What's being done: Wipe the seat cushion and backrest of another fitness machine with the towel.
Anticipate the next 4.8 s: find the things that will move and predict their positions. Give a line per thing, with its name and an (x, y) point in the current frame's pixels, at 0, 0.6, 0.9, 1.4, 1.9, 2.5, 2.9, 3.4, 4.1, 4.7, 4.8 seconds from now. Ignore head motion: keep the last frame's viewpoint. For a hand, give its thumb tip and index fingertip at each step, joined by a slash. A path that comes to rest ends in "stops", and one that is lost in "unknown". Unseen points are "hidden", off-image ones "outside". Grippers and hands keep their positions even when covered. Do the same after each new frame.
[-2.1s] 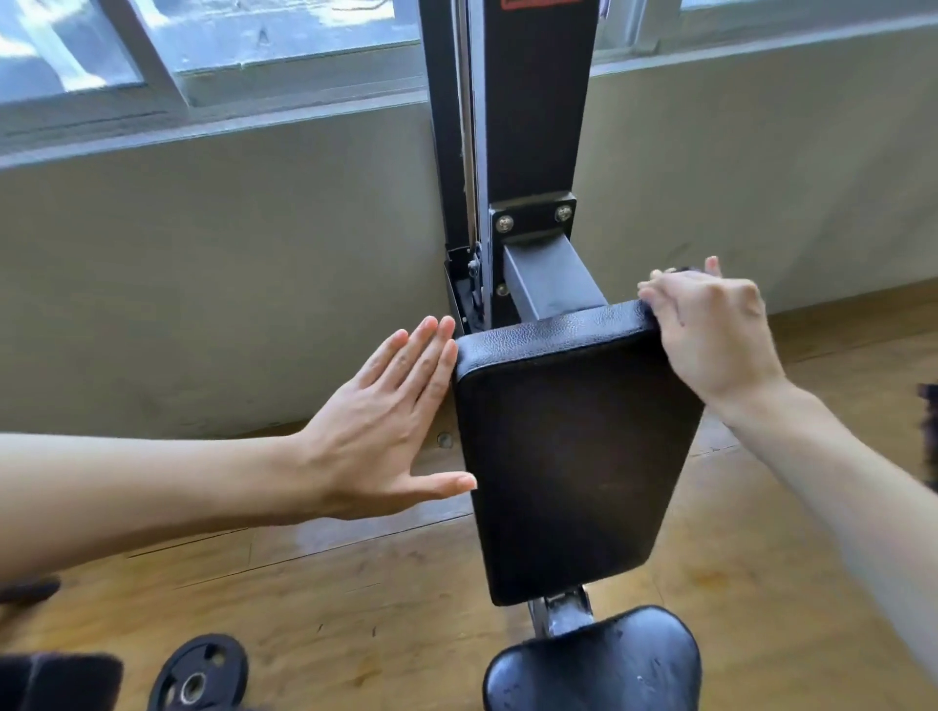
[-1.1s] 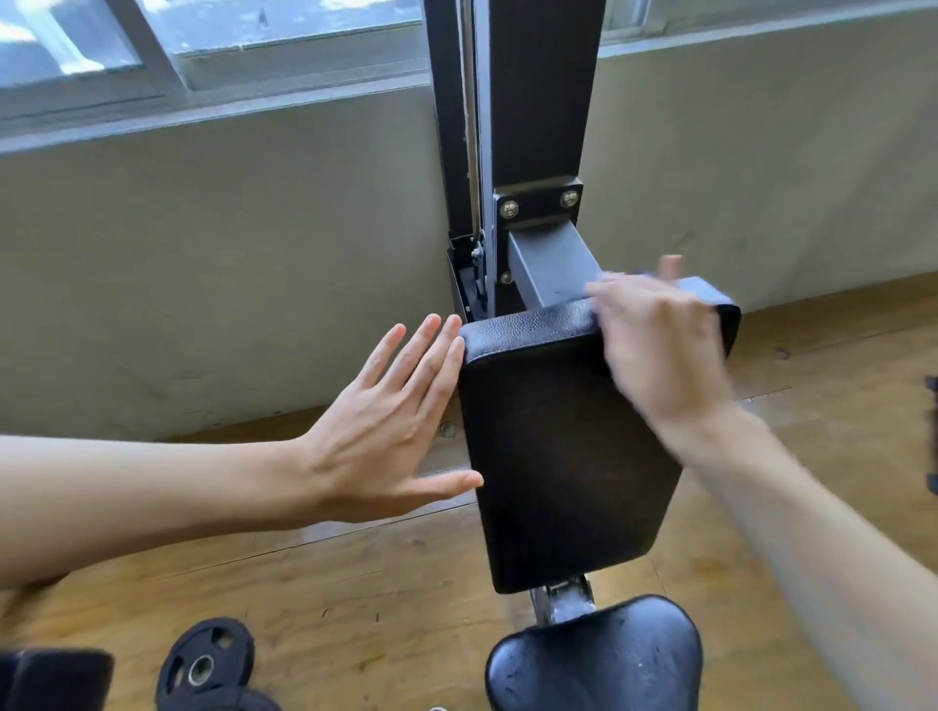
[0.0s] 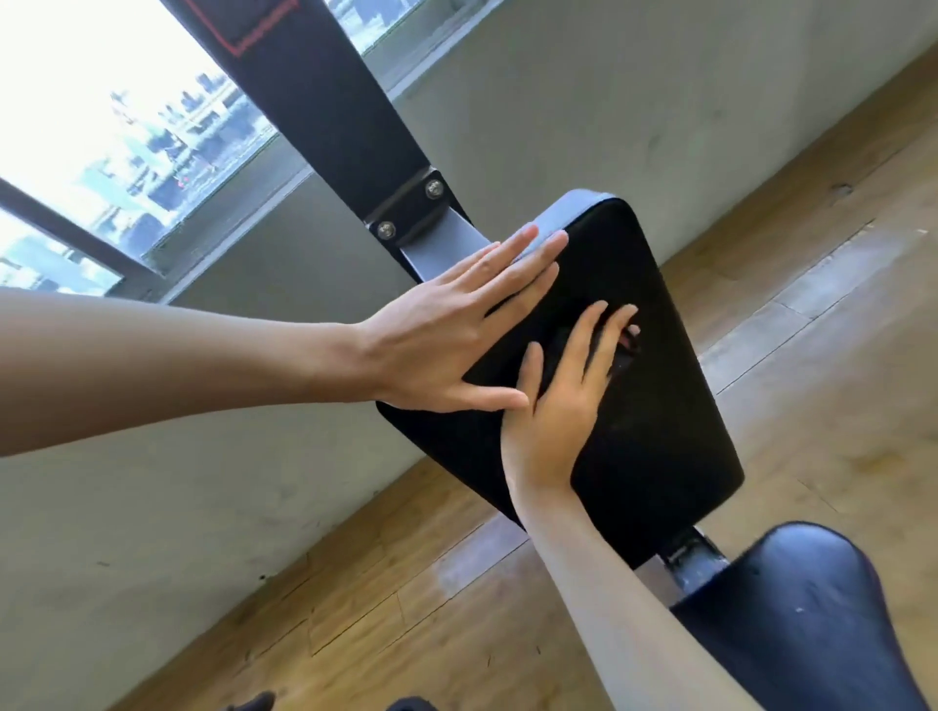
black and pink towel: (613, 346) (613, 365) (639, 441) (652, 438) (663, 398) (649, 397) (690, 458) (702, 445) (668, 351) (620, 258) (630, 287)
left hand: (535, 387)/(549, 255) (536, 438)/(567, 303) (543, 453)/(578, 314) (575, 457)/(599, 319) (606, 440)/(632, 332) (619, 456)/(633, 369) (620, 459)/(660, 376) (633, 471)/(658, 375) (646, 445)/(651, 357) (542, 413)/(554, 294) (525, 406)/(547, 294)
right hand: (543, 342)/(598, 309) (580, 366)/(607, 332) (646, 437)/(679, 410) (658, 439)/(680, 401) (638, 398)/(686, 371) (627, 413)/(649, 379) (676, 470)/(713, 444) (691, 467)/(731, 436) (661, 376)/(679, 336) (598, 287)/(634, 238) (615, 313)/(633, 271)

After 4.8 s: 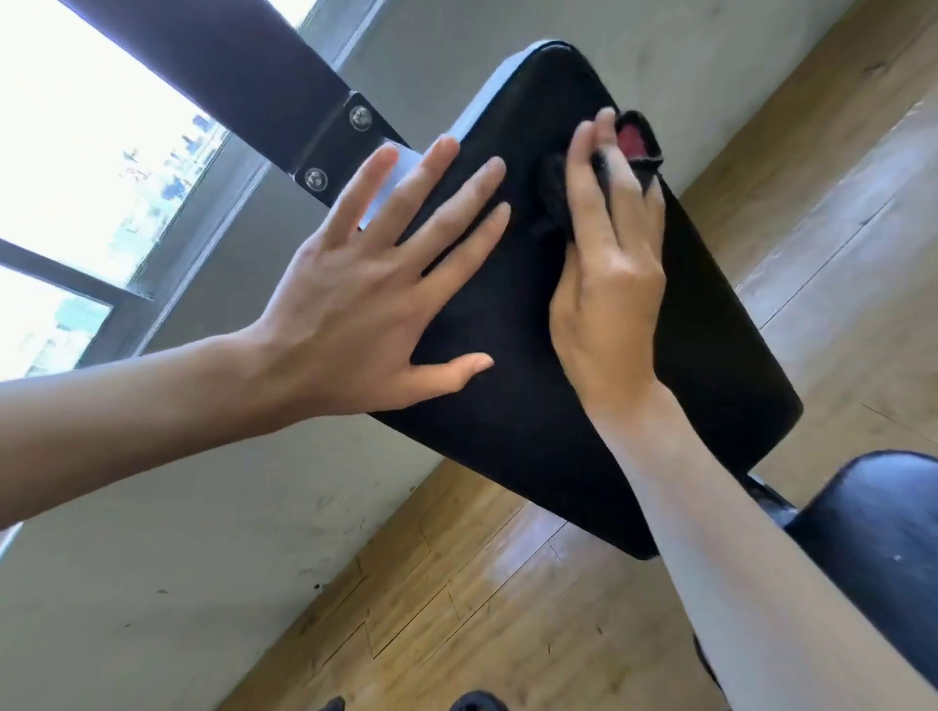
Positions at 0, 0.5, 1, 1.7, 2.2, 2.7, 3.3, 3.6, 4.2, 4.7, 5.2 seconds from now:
black and pink towel: (604, 167) (538, 108) (479, 151) (625, 353) (523, 272) (525, 297) (577, 327) (581, 323) (578, 332) (587, 348) (601, 362)
left hand: (489, 343)/(491, 191) (463, 322)/(427, 158) (447, 342)/(421, 202) (452, 381)/(449, 242) (441, 383)/(435, 214) (461, 384)/(452, 231) (457, 381)/(482, 255) stops
right hand: (590, 207)/(604, 143) (518, 180)/(507, 97) (461, 201)/(459, 131) (612, 390)/(596, 337) (472, 301)/(476, 252) (448, 317)/(471, 261) (521, 354)/(544, 290) (527, 333)/(551, 281) (532, 357)/(544, 308) (552, 375)/(555, 328) (570, 394)/(566, 342)

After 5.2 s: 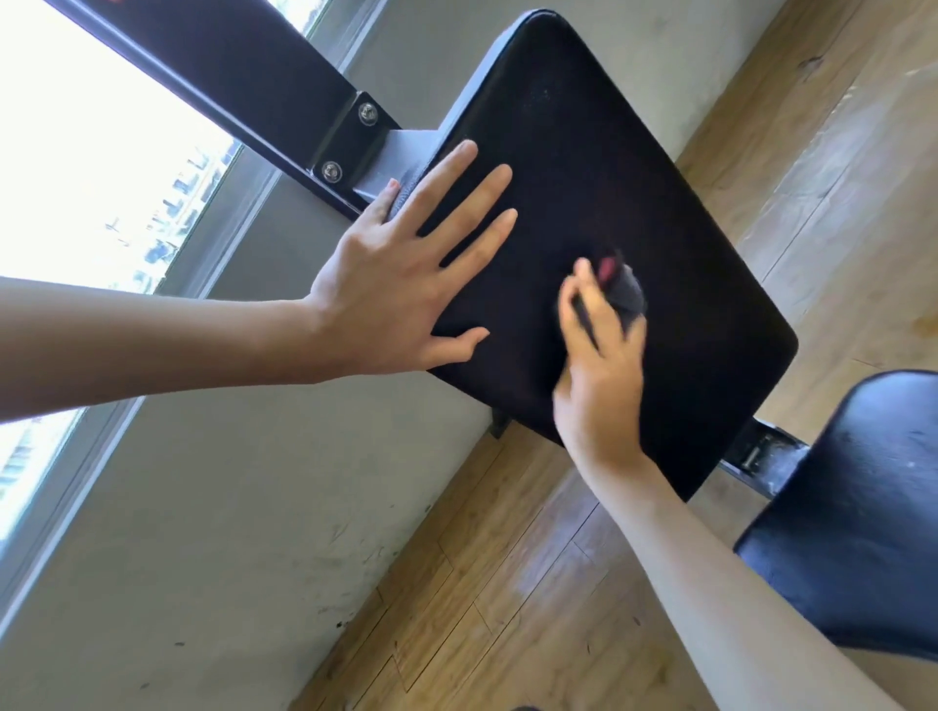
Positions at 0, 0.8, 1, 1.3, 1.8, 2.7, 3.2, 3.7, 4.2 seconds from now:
black and pink towel: (613, 293) (721, 361) (653, 294) (738, 362) (745, 362) (731, 359) (749, 374) (707, 316) (764, 374)
left hand: (486, 312)/(497, 199) (597, 363)/(625, 246) (602, 363)/(628, 245) (601, 362)/(629, 244) (601, 361)/(624, 242) (662, 371)/(681, 260) stops
right hand: (588, 328)/(578, 281) (674, 372)/(687, 330) (603, 324)/(616, 282) (691, 369)/(718, 331) (704, 373)/(733, 334) (707, 357)/(734, 329) (736, 385)/(754, 339) (690, 330)/(705, 289) (741, 373)/(765, 347)

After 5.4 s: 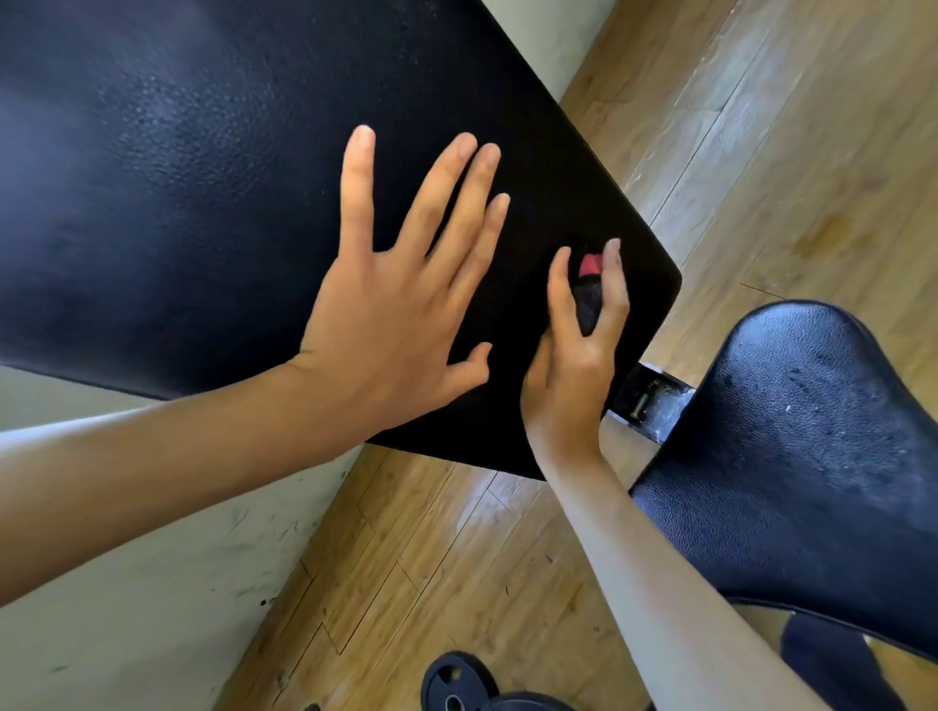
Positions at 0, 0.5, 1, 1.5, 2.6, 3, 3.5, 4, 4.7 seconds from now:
black and pink towel: (588, 290) (568, 343) (601, 368) (619, 383) (438, 287) (598, 381) (508, 366) (545, 394) (606, 432)
left hand: (512, 332)/(508, 168) (524, 336)/(502, 174) (490, 373)/(504, 224) (513, 422)/(517, 291) (369, 391)/(398, 249) (434, 380)/(430, 235) (450, 391)/(468, 272) (472, 398)/(494, 285) (469, 396)/(498, 290)
right hand: (562, 314)/(570, 255) (540, 366)/(554, 315) (579, 392)/(603, 330) (590, 413)/(614, 350) (443, 322)/(466, 251) (600, 389)/(626, 343) (477, 395)/(497, 348) (514, 428)/(533, 371) (582, 459)/(618, 414)

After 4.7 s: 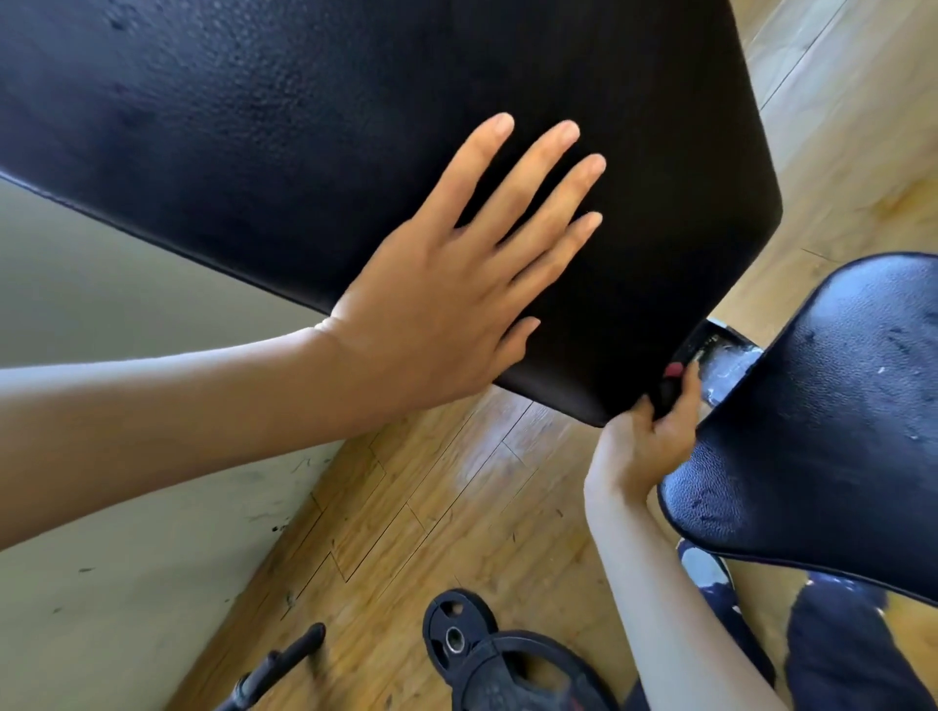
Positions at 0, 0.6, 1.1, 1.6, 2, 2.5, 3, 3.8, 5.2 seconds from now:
black and pink towel: (668, 381) (590, 334) (535, 288) (632, 354) (604, 362) (519, 343) (555, 282) (344, 117) (581, 134)
left hand: (556, 314)/(611, 185) (505, 295)/(562, 144) (532, 300)/(569, 126) (547, 336)/(565, 147) (547, 350)/(560, 135) (550, 363)/(556, 145) (441, 304)/(481, 135) (226, 150)/outside (118, 41)/outside
right hand: (639, 408)/(683, 363) (555, 332)/(603, 291) (514, 324)/(562, 272) (615, 371)/(652, 329) (584, 391)/(607, 338) (505, 365)/(539, 308) (531, 311)/(605, 240) (350, 183)/(363, 60) (558, 185)/(623, 78)

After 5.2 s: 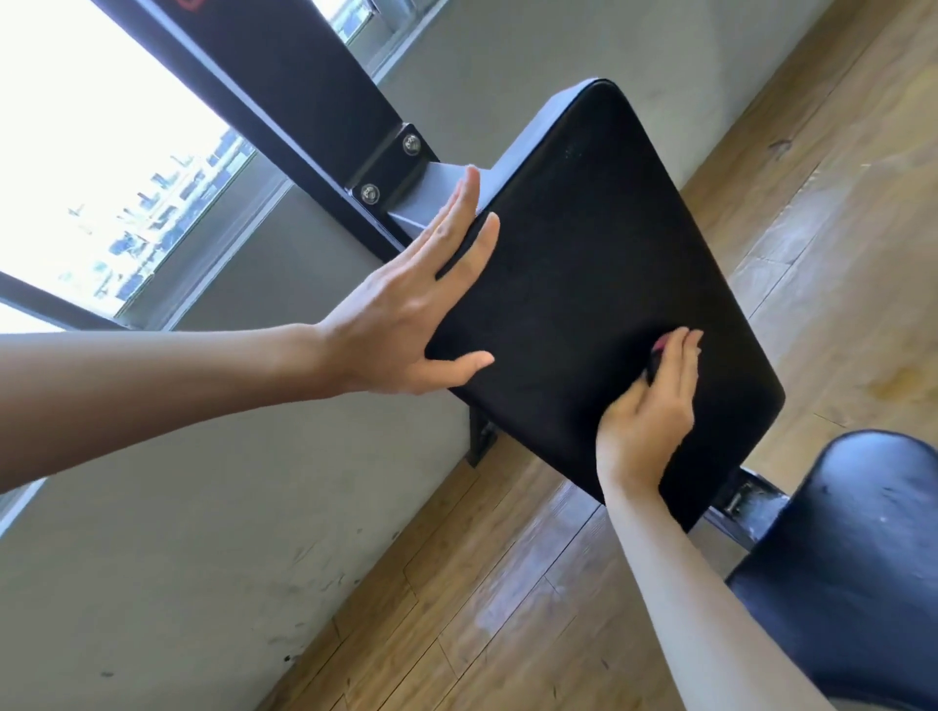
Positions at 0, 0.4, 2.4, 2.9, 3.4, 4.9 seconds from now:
black and pink towel: (658, 355) (520, 316) (475, 355) (633, 506) (559, 325) (649, 451)
left hand: (496, 331)/(485, 213) (477, 386)/(472, 208) (479, 337)/(486, 229) (476, 331)/(482, 228) (471, 334)/(477, 224) (537, 407)/(551, 302)
right hand: (645, 379)/(680, 332) (522, 341)/(526, 300) (488, 386)/(508, 333) (638, 523)/(668, 478) (551, 374)/(555, 315) (643, 470)/(674, 422)

